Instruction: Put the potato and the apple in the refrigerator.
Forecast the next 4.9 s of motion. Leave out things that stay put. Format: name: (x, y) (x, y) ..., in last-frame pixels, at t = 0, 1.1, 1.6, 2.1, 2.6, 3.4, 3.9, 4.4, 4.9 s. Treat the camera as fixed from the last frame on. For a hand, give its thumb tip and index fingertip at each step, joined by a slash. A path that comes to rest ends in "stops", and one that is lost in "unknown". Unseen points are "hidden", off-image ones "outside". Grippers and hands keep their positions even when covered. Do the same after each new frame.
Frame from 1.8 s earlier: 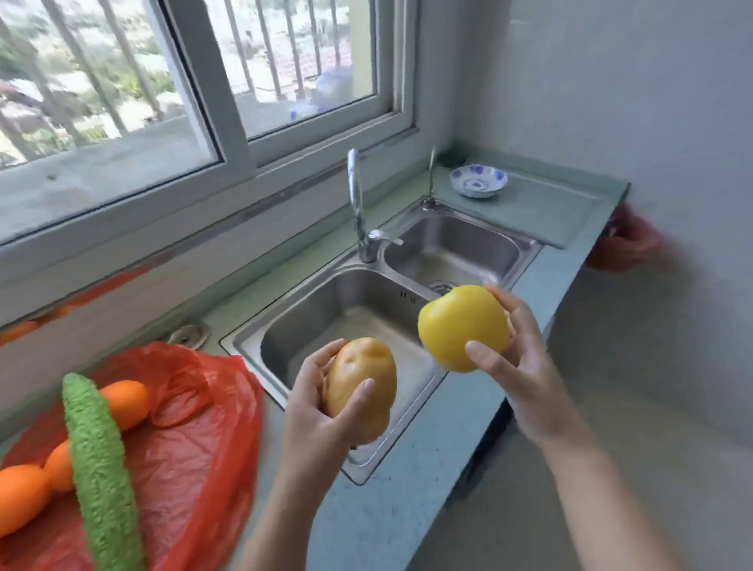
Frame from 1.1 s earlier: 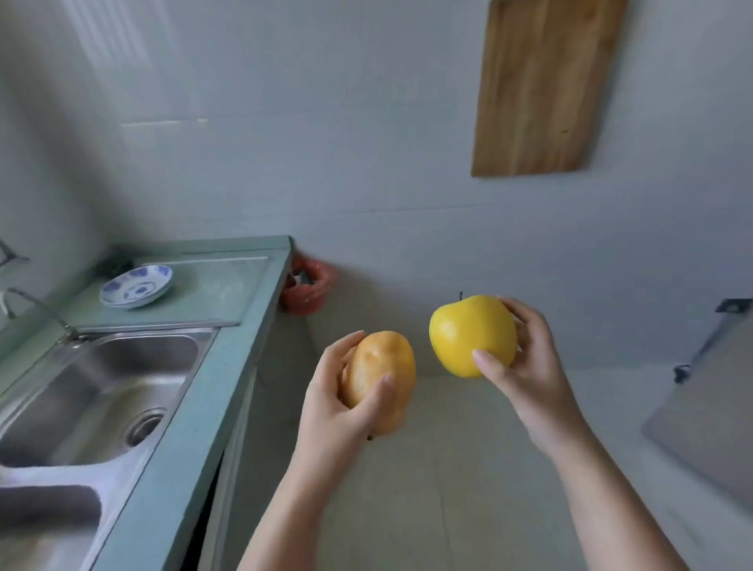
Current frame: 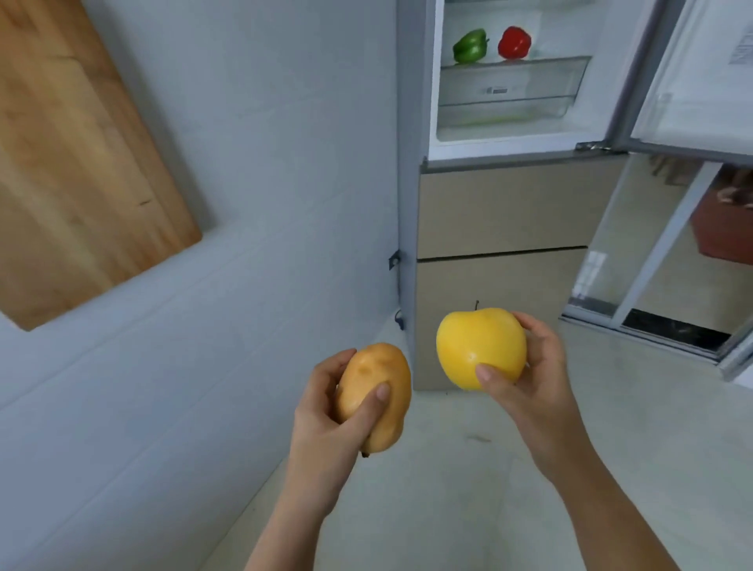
tan potato: (374, 396) (491, 152) (503, 87) (516, 32) (511, 38) stops
yellow apple: (481, 348) (533, 129) (539, 72) (568, 11) outside outside outside outside outside
left hand: (390, 392)/(364, 353) (494, 147)/(486, 144) (508, 84)/(500, 77) (526, 33)/(514, 17) (512, 52)/(515, 24) (512, 48)/(509, 30) (512, 46)/(515, 21) (512, 44)/(510, 19) (506, 52)/(497, 37)
right hand: (485, 378)/(509, 316) (531, 134)/(546, 120) (539, 78)/(556, 61) (563, 28)/outside outside outside outside outside outside

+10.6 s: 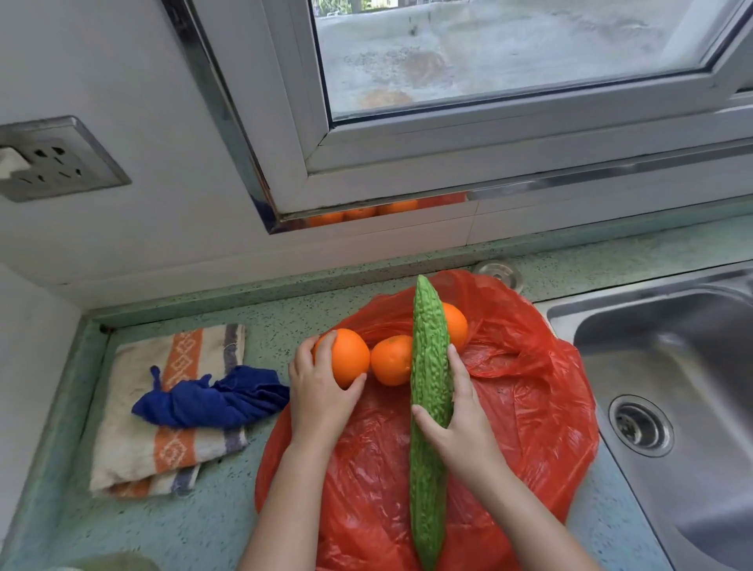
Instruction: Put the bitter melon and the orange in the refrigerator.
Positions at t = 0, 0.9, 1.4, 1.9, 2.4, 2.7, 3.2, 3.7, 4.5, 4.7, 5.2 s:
green bitter melon: (431, 412) (562, 547) outside hidden hidden hidden hidden hidden hidden hidden hidden
large orange: (342, 357) (438, 502) outside hidden hidden hidden hidden hidden hidden hidden hidden
left hand: (362, 372)/(331, 329) (480, 543)/(417, 454) outside unknown
right hand: (413, 404)/(450, 339) (525, 519)/(621, 454) outside unknown

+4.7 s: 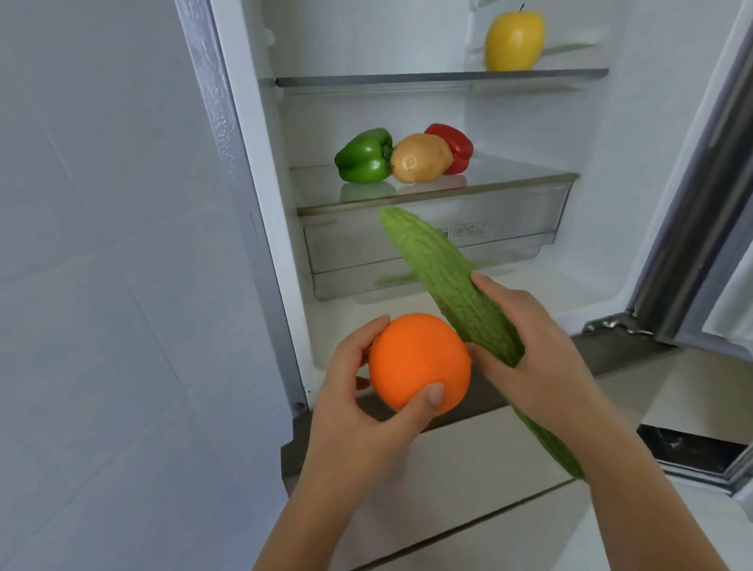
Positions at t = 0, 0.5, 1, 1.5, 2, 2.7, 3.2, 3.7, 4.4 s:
green bitter melon: (482, 330) (469, 185) (474, 153) (442, 159) (438, 157) (454, 146) stops
large orange: (419, 365) (435, 235) (430, 186) (428, 181) (443, 180) (455, 87) (447, 5) (473, 35) (475, 40)
left hand: (444, 397)/(397, 317) (452, 250)/(414, 207) (443, 202)/(408, 160) (445, 193)/(403, 158) (463, 190)/(417, 156) (470, 105)/(418, 67) (461, 37)/outside (473, 70)/outside (470, 55)/outside
right hand: (463, 346)/(474, 267) (468, 214)/(451, 150) (453, 179)/(427, 136) (437, 171)/(416, 146) (434, 167)/(416, 145) (462, 140)/(452, 113) (470, 139)/(461, 110) (484, 137)/(477, 110) (490, 129)/(483, 103)

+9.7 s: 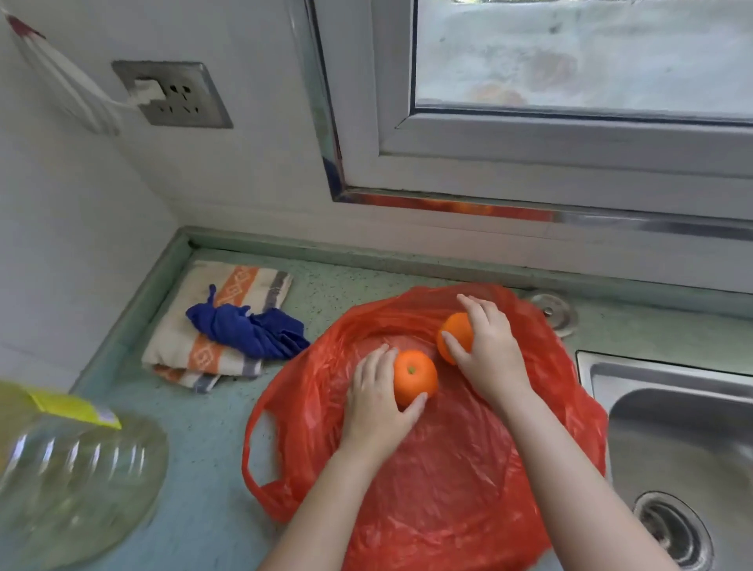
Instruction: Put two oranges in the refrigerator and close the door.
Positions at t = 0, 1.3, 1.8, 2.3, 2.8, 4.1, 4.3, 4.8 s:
small orange with green stem: (413, 378) (391, 495) outside hidden hidden hidden hidden hidden
small orange with green stem: (459, 337) (542, 491) outside hidden hidden hidden hidden hidden
left hand: (425, 388)/(396, 341) (420, 565)/(371, 445) outside unknown
right hand: (445, 332)/(461, 294) (492, 544)/(579, 458) outside unknown

